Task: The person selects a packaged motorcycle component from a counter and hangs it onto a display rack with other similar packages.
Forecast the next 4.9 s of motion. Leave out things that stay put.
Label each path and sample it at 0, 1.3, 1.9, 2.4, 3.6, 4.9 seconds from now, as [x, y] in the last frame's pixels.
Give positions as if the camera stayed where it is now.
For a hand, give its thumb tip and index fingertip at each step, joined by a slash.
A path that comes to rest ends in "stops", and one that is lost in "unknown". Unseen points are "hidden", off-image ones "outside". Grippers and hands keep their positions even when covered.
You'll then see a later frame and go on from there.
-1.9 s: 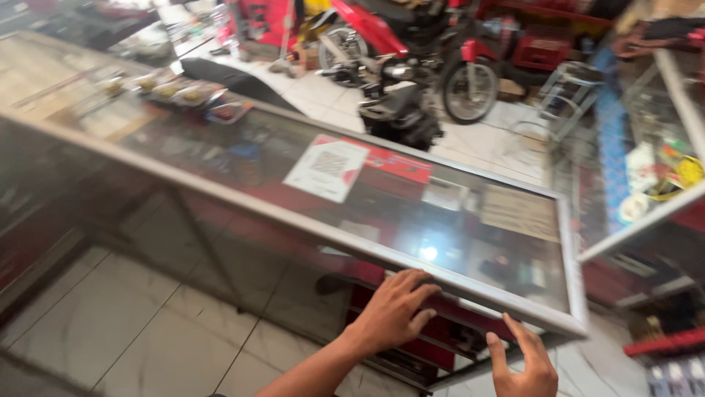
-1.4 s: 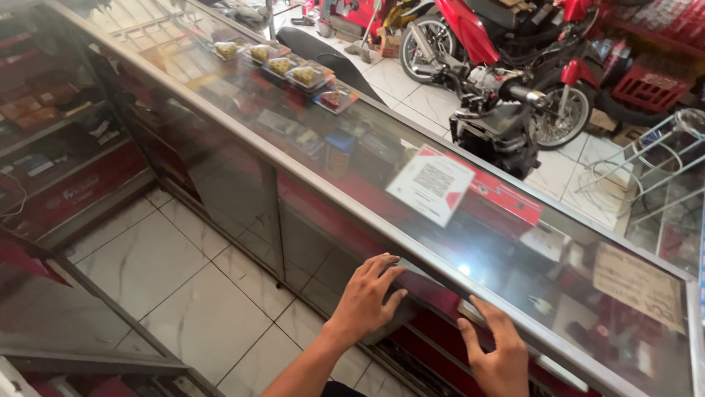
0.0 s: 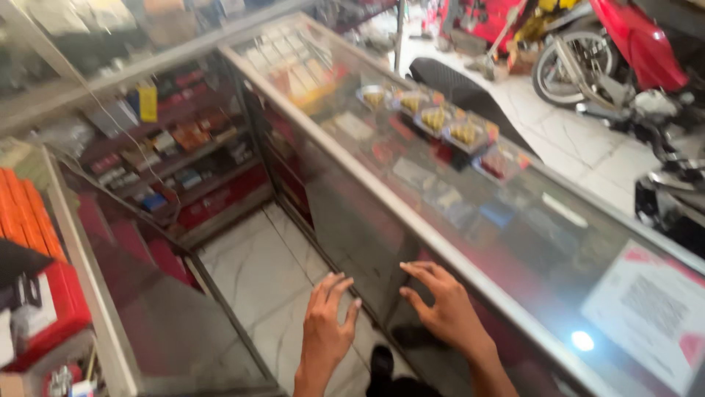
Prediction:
black blister pack of yellow roller weights: [374, 98] [374, 98] [374, 98] [374, 98] [383, 87] [368, 82]
left hand: [358, 302]/[350, 281] [302, 161]/[301, 144] [287, 133]/[288, 121] [318, 100]/[324, 84] [379, 84]/[377, 70] [366, 51]/[369, 66]
right hand: [403, 292]/[402, 264] [321, 159]/[326, 142] [300, 131]/[308, 120] [327, 101]/[336, 89] [349, 94]/[369, 94] [367, 75]/[379, 57]

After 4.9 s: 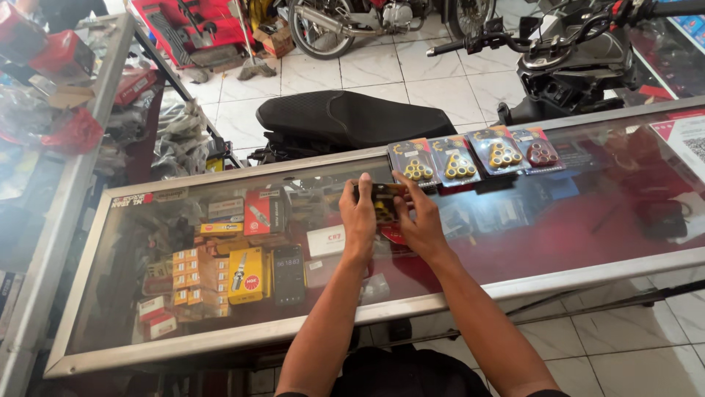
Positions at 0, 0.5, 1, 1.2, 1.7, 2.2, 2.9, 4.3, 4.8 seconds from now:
black blister pack of yellow roller weights: [384, 202] [381, 202] [387, 202] [386, 202] [384, 203] [383, 206] [397, 206] [696, 370] outside
left hand: [364, 176]/[373, 187] [366, 175]/[370, 183] [372, 178]/[374, 197] [374, 178]/[374, 193] [371, 183]/[370, 184] [368, 197]/[366, 197] [377, 212]/[381, 204] [677, 376]/[691, 336] outside
right hand: [394, 199]/[394, 170] [394, 203]/[394, 171] [404, 199]/[405, 187] [403, 201]/[406, 188] [404, 199]/[403, 176] [407, 199]/[401, 186] [419, 212]/[420, 189] outside outside

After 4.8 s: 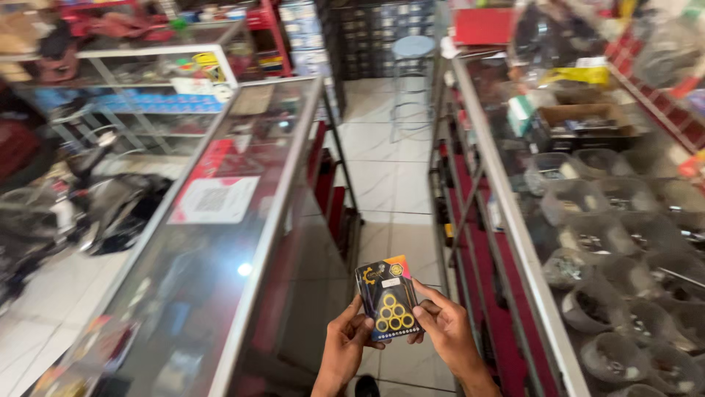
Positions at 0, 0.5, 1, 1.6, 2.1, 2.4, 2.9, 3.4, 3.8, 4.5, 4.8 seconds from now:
black blister pack of yellow roller weights: [389, 299] [418, 238] [368, 199] [386, 169] [413, 126] [433, 121] [440, 107] [425, 77] [400, 65] [397, 51] [406, 41]
left hand: [372, 319]/[365, 290] [400, 253]/[403, 233] [352, 212]/[353, 200] [373, 179]/[375, 173] [400, 138]/[406, 144] [417, 136]/[418, 134] [431, 128]/[430, 129] [422, 92]/[407, 62] [405, 80]/[390, 38] [400, 61]/[391, 26] [401, 53]/[394, 37]
right hand: [414, 311]/[409, 282] [442, 249]/[444, 228] [381, 211]/[388, 188] [399, 176]/[405, 156] [429, 128]/[434, 118] [449, 125]/[453, 114] [456, 110]/[460, 101] [438, 87]/[443, 77] [412, 74]/[416, 67] [408, 60]/[409, 54] [417, 45]/[419, 42]

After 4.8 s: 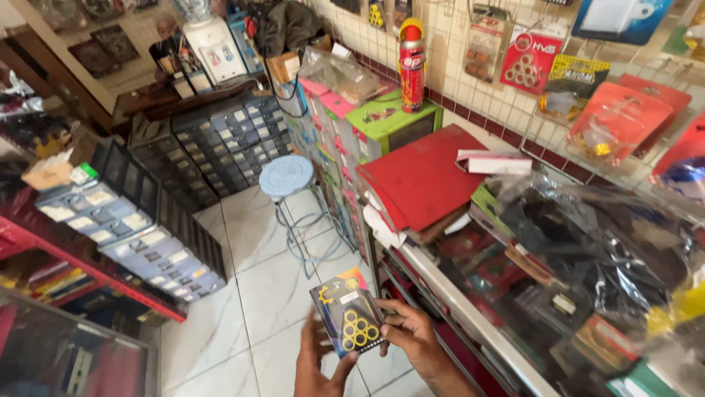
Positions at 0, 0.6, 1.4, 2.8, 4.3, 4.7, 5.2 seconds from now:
black blister pack of yellow roller weights: [349, 314] [375, 264] [370, 208] [430, 201] [455, 11] outside outside
left hand: [357, 353]/[315, 307] [365, 295]/[363, 278] [356, 229]/[361, 217] [412, 200]/[422, 203] outside outside outside
right hand: [382, 328]/[373, 304] [402, 269]/[392, 262] [381, 216]/[378, 212] [443, 217]/[439, 213] [473, 39]/[479, 42] outside outside

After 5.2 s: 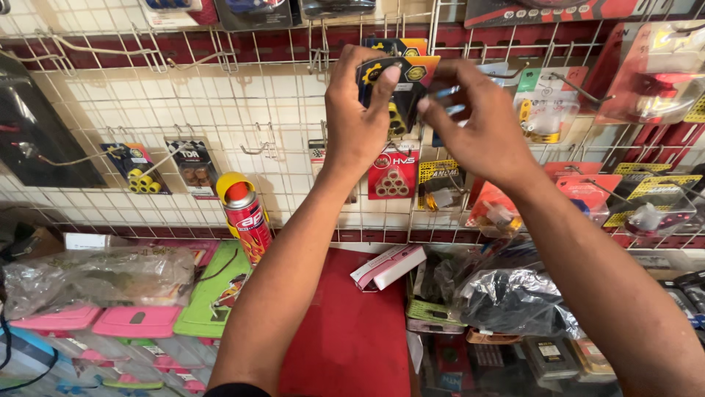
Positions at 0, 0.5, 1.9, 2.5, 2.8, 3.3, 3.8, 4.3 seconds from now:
black blister pack of yellow roller weights: [397, 94] [396, 95] [388, 98] [389, 100] [397, 95] [406, 97] [407, 87] [401, 79]
left hand: [400, 67]/[387, 69] [400, 62]/[392, 55] [391, 58]/[390, 56] [391, 63]/[382, 57] [385, 68]/[384, 41] [403, 66]/[397, 52] [401, 61]/[403, 50] [389, 64]/[399, 48]
right hand: [424, 103]/[430, 74] [421, 52]/[412, 46] [410, 51]/[406, 45] [411, 59]/[409, 57] [422, 66]/[420, 34] [432, 93]/[450, 48] [425, 113]/[427, 88] [409, 126]/[401, 88]

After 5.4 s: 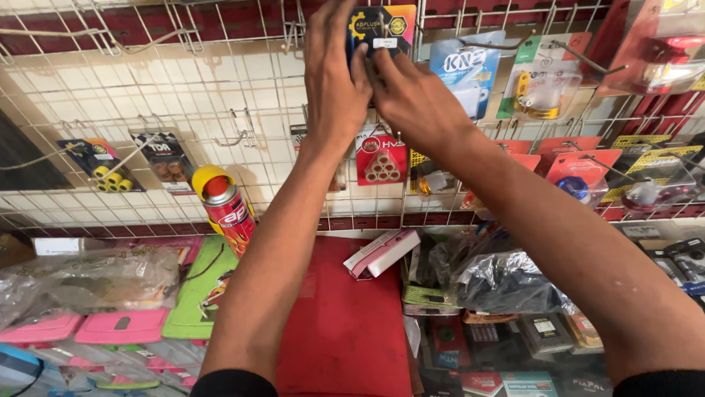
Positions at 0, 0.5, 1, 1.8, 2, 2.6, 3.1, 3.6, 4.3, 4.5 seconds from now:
left hand: [359, 45]/outside [360, 47]/outside [365, 48]/outside [358, 65]/[338, 8] [350, 70]/[335, 20] [346, 54]/[346, 47] [350, 55]/[341, 42] [387, 104]/[392, 61] [361, 110]/[397, 65] [361, 108]/[394, 65]
right hand: [395, 98]/[374, 54] [398, 77]/[412, 9] [392, 75]/[408, 8] [397, 99]/[364, 60] [398, 103]/[370, 67] [386, 102]/[368, 63] [405, 105]/[372, 65] [467, 132]/[442, 98] [463, 120]/[436, 92] [457, 118]/[432, 93]

